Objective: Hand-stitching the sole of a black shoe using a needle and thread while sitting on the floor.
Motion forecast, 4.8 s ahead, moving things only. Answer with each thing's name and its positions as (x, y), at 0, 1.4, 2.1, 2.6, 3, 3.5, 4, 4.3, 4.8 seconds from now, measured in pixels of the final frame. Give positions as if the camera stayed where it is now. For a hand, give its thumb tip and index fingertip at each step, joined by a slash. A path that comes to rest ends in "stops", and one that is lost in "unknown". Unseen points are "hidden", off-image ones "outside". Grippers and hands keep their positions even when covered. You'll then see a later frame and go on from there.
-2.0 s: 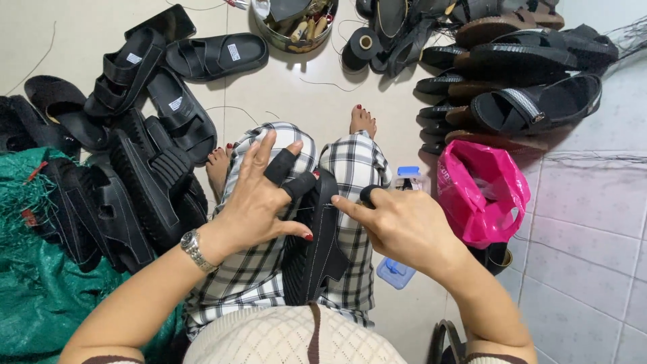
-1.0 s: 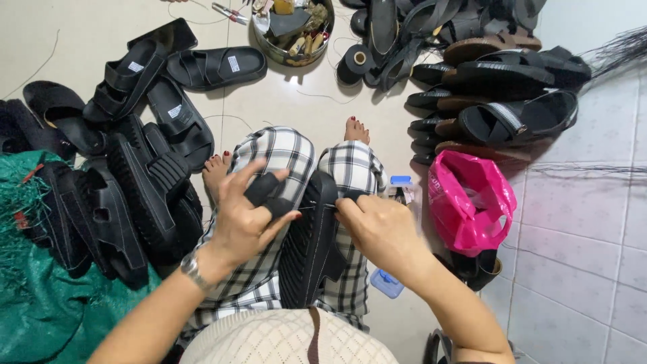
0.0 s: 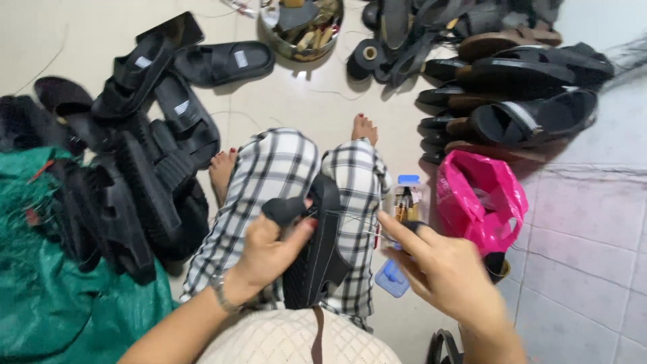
wooden-handled stitching awl: (390, 240) (515, 217) (397, 179) (385, 175) (390, 169) (395, 199) (351, 212) (349, 213) (342, 206)
left hand: (311, 229)/(304, 200) (213, 188)/(203, 196) (309, 237)/(329, 223) (306, 257)/(280, 278) (296, 270)/(272, 287) (165, 193)/(152, 210) (311, 237)/(318, 171) (316, 239)/(320, 176) (304, 229)/(299, 221)
right hand: (398, 254)/(385, 214) (471, 178)/(478, 170) (376, 180)/(368, 189) (355, 173)/(354, 180) (363, 163)/(364, 170) (396, 207)/(386, 182) (363, 224)/(342, 207) (359, 224)/(337, 205) (343, 215)/(346, 202)

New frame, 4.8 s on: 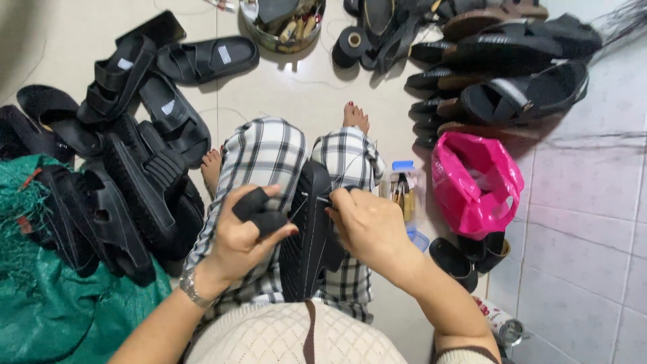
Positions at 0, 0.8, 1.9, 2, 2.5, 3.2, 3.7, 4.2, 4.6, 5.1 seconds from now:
black slide sandal: (308, 235) (305, 238) (312, 237) (312, 237) (316, 224) stops
wooden-handled stitching awl: (330, 202) (321, 205) (357, 223) (345, 216) (446, 209) (370, 228) (376, 214) (362, 217) (345, 218) (345, 218)
red thread snips: (377, 223) (377, 223) (377, 223) (377, 223) (377, 223) (377, 223) (377, 223) (377, 223) (372, 211) (366, 240)
left hand: (292, 228)/(286, 221) (295, 217)/(293, 207) (307, 217)/(299, 197) (303, 216)/(299, 197) (223, 188)/(213, 176) (304, 227)/(270, 240) (236, 247)/(229, 256) (191, 183)/(184, 183) (187, 183)/(182, 195) (216, 168)/(209, 164)
right hand: (331, 211)/(333, 199) (330, 211)/(322, 202) (362, 220)/(354, 211) (357, 199)/(340, 182) (433, 199)/(438, 177) (338, 224)/(338, 230) (343, 216)/(343, 213) (357, 219)/(355, 214) (362, 225)/(372, 212) (363, 243)/(362, 242)

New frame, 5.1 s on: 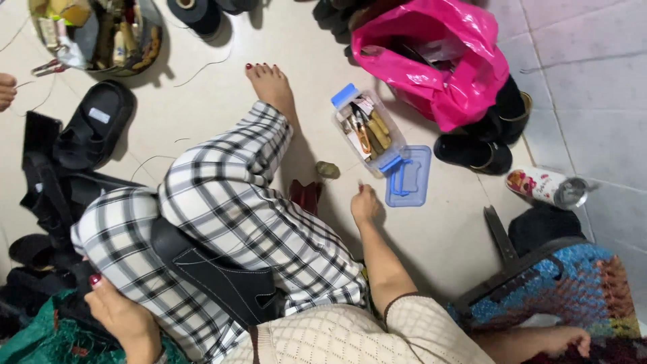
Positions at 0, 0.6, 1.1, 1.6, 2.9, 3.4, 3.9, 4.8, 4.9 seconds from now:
black slide sandal: (217, 273) (217, 273) (217, 273) (217, 273) (217, 273) (217, 273) (217, 273) (229, 292) (231, 291)
red thread snips: (361, 188) (398, 148) (218, 264) (186, 276) (193, 272) (189, 272) (210, 261) (226, 269) (228, 270)
left hand: (95, 280)/(106, 265) (221, 279)/(193, 296) (277, 320)/(269, 321) (272, 334)/(268, 333) (275, 345)/(270, 343) (284, 333)/(284, 332) (149, 302)/(137, 302) (176, 283)/(176, 286) (170, 283)/(169, 287)
right hand: (362, 190)/(363, 188) (391, 151)/(396, 141) (240, 255)/(218, 235) (215, 259)/(192, 252) (218, 255)/(196, 250) (216, 253)/(192, 253) (221, 254)/(201, 239) (189, 253)/(193, 254) (192, 247)/(198, 248)

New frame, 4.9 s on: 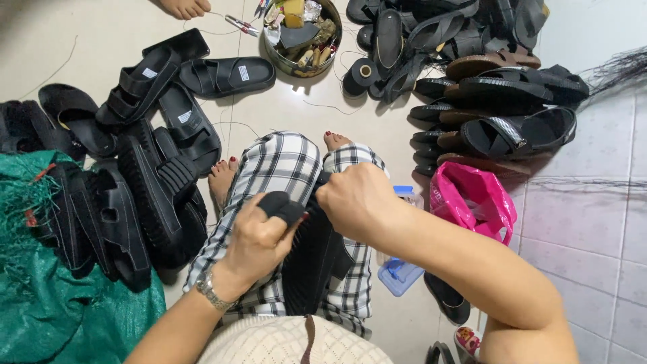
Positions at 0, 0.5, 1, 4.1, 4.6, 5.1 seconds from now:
black slide sandal: (313, 253) (312, 237) (309, 233) (491, 323) stops
wooden-handled stitching awl: hidden hidden hidden (325, 237) (327, 232) (321, 256)
red thread snips: (442, 238) (469, 250) (559, 326) (413, 249) (409, 237) (409, 237)
left hand: (298, 212)/(291, 216) (316, 285)/(286, 271) (268, 251)/(274, 215) unknown
right hand: (339, 199)/(341, 203) (356, 237)/(360, 221) (430, 273)/(435, 228) (387, 246)/(384, 244) (323, 229)/(322, 236) (317, 239)/(323, 240)

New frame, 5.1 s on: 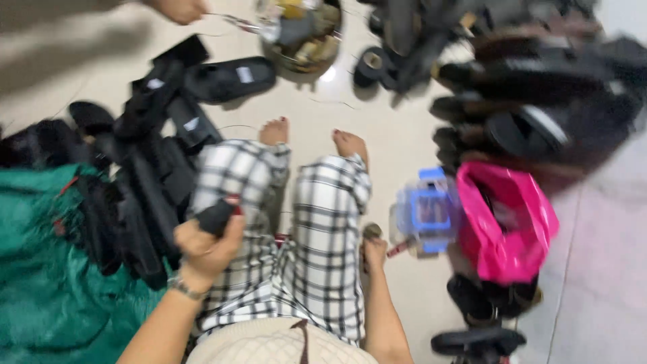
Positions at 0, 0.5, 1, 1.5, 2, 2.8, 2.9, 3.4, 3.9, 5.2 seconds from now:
black slide sandal: (136, 227) (136, 227) (165, 170) (250, 187) (310, 224) (341, 207) (333, 206) (335, 202) (317, 206) (325, 203)
wooden-handled stitching awl: (368, 257) (370, 252) (374, 244) (384, 222) (337, 227) (371, 253) (374, 263) (356, 283) (348, 288) (354, 279)
left hand: (228, 221)/(225, 221) (193, 208)/(189, 223) (173, 206)/(167, 213) (237, 275)/(244, 244) (313, 295)/(290, 302) (346, 297)/(322, 266) (300, 288)/(314, 251) (328, 300)/(303, 271) (320, 306)/(307, 271) (328, 302)/(307, 269)
right hand: (364, 239)/(372, 240) (368, 217)/(376, 210) (432, 215)/(435, 216) (379, 225)/(375, 194) (334, 230)/(330, 212) (352, 263)/(354, 214) (372, 277)/(355, 251) (368, 295)/(341, 274) (359, 305)/(337, 281) (365, 286)/(338, 270)

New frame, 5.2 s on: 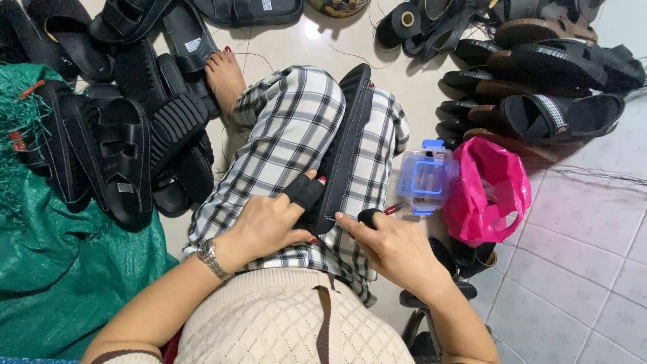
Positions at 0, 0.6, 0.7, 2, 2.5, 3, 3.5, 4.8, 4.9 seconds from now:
black slide sandal: (341, 150) (346, 148) (348, 146) (343, 153) (343, 153) (343, 153) (351, 163) (340, 154) (340, 154)
wooden-handled stitching awl: (349, 224) (353, 226) (353, 225) (368, 236) (352, 224) (354, 228) (371, 242) (536, 296) (528, 287)
left hand: (322, 244)/(300, 213) (317, 234)/(301, 220) (320, 236)/(305, 218) (286, 262)/(300, 250) (288, 227)/(296, 223) (303, 236)/(304, 224) (290, 244)/(291, 241) (229, 202)/(239, 178) (201, 193)/(206, 161)
right hand: (361, 231)/(338, 216) (368, 242)/(347, 214) (365, 233)/(342, 217) (321, 273)/(314, 271) (336, 226)/(338, 213) (356, 231)/(343, 220) (383, 256)/(362, 223) (600, 305)/(599, 289) (591, 287)/(582, 288)

